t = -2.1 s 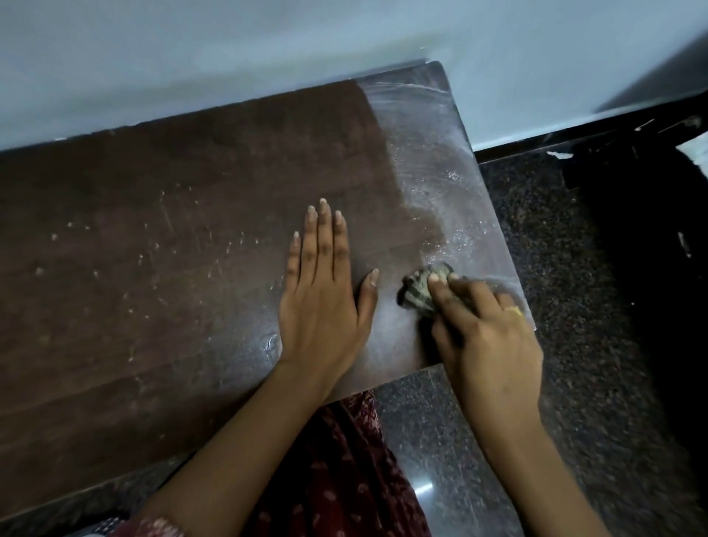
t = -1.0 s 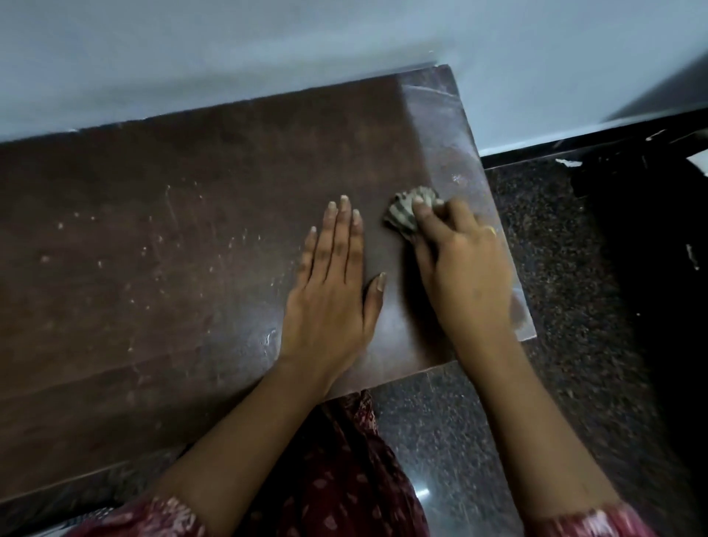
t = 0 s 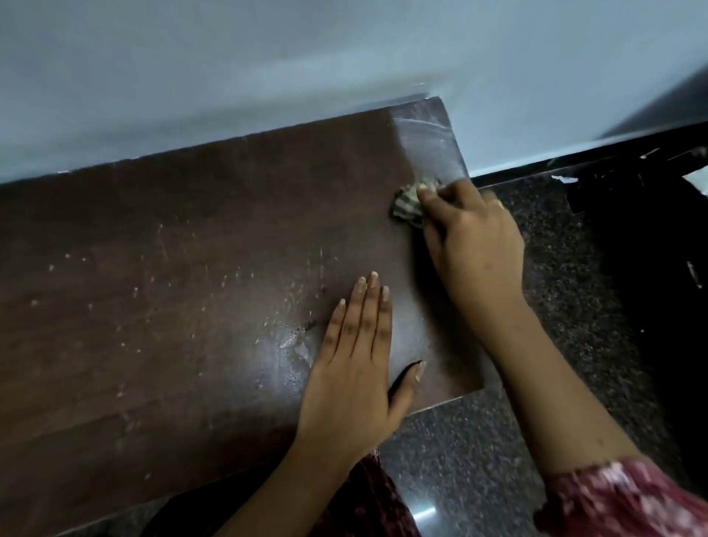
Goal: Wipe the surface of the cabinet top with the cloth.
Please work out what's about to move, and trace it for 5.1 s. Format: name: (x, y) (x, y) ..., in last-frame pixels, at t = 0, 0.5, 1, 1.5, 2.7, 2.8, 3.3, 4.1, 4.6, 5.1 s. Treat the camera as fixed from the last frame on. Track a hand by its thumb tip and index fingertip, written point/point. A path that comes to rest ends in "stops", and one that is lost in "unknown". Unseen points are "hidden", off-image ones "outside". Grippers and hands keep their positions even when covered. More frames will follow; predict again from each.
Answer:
green checked cloth: (414, 203) (381, 104) (444, 136) (512, 309) (449, 188) (458, 234) (358, 228) (168, 217) (68, 340) (367, 339)
left hand: (419, 356)/(380, 288) (420, 359)/(380, 289) (418, 356)/(379, 288) (416, 356)/(379, 286) (406, 351)/(381, 288) (403, 347)/(382, 283) (537, 371)/(546, 316) (152, 276)/(167, 208) (77, 405)/(68, 346) (342, 399)/(347, 340)
right hand: (428, 217)/(428, 197) (393, 112)/(398, 90) (452, 153)/(462, 123) (510, 334)/(538, 305) (454, 214)/(472, 167) (447, 262)/(473, 216) (486, 358)/(531, 313) (163, 273)/(183, 217) (104, 404)/(97, 344) (330, 402)/(373, 348)

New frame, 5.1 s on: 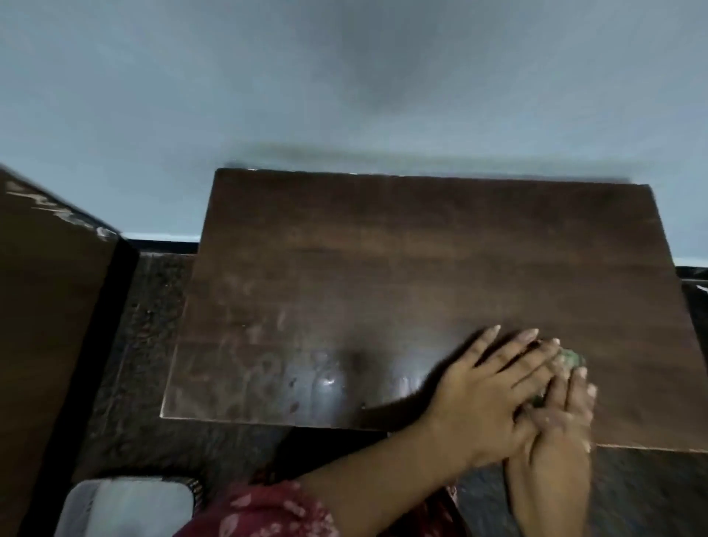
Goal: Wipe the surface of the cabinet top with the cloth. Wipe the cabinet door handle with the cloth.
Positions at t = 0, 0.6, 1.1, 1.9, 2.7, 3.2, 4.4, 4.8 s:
green checked cloth: (566, 361) (221, 262) (247, 365) (304, 358) (248, 469) outside (462, 462) (468, 468)
left hand: (538, 404)/(543, 357) (227, 308)/(212, 267) (264, 421)/(240, 379) (303, 413)/(291, 343) (244, 523)/(223, 451) outside/(444, 499) (449, 467)/(450, 447) (453, 478)/(453, 446)
right hand: (521, 404)/(552, 375) (232, 309)/(230, 270) (272, 429)/(252, 382) (302, 391)/(301, 344) (251, 492)/(243, 448) outside/(433, 524) (449, 454)/(451, 442) (451, 466)/(453, 453)

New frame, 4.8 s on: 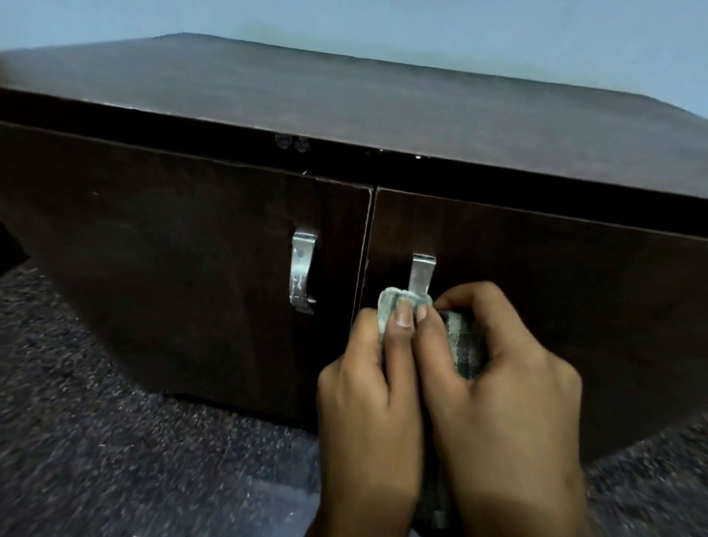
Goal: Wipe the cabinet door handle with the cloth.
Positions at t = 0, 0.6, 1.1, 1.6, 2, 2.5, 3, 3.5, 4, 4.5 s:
green checked cloth: (451, 338) (456, 304) (433, 356) (435, 361) (457, 315) (443, 351) (435, 360) (411, 383) (326, 283) (323, 316)
left hand: (414, 319)/(422, 341) (416, 265)/(428, 310) (412, 334)/(411, 350) (405, 339)/(408, 348) (423, 281)/(424, 319) (411, 327)/(410, 341) (407, 341)/(410, 352) (378, 368)/(383, 376) (277, 247)/(287, 296) (280, 299)/(291, 337)
right hand: (412, 307)/(419, 308) (418, 265)/(426, 280) (419, 332)/(417, 323) (414, 336)/(411, 324) (419, 275)/(429, 288) (407, 316)/(410, 326) (408, 325)/(408, 335) (375, 355)/(387, 352) (296, 251)/(316, 250) (293, 290)/(310, 302)

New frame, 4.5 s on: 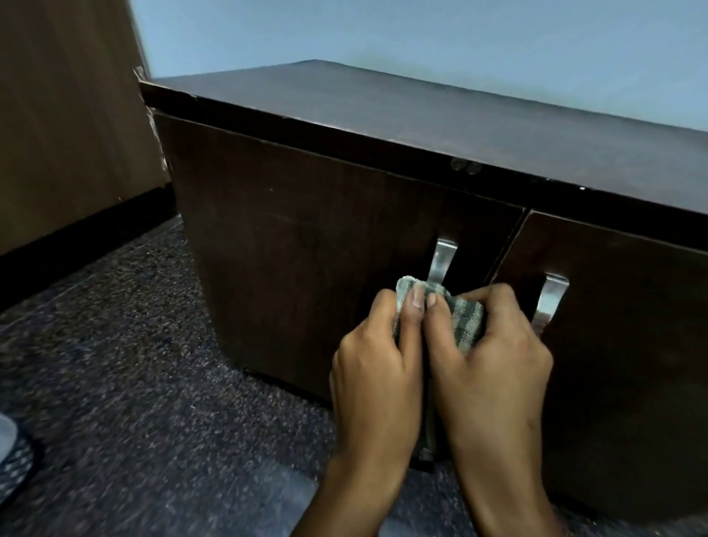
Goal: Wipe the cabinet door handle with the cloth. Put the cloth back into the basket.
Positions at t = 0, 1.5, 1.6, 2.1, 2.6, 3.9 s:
green checked cloth: (458, 317) (439, 320) (440, 320) (335, 381) outside outside
left hand: (428, 296)/(418, 332) (417, 311)/(413, 336) (418, 312)/(414, 336) (292, 338)/(321, 364) outside outside
right hand: (429, 290)/(445, 303) (433, 308)/(435, 304) (431, 310)/(435, 305) (304, 401)/(330, 370) outside outside

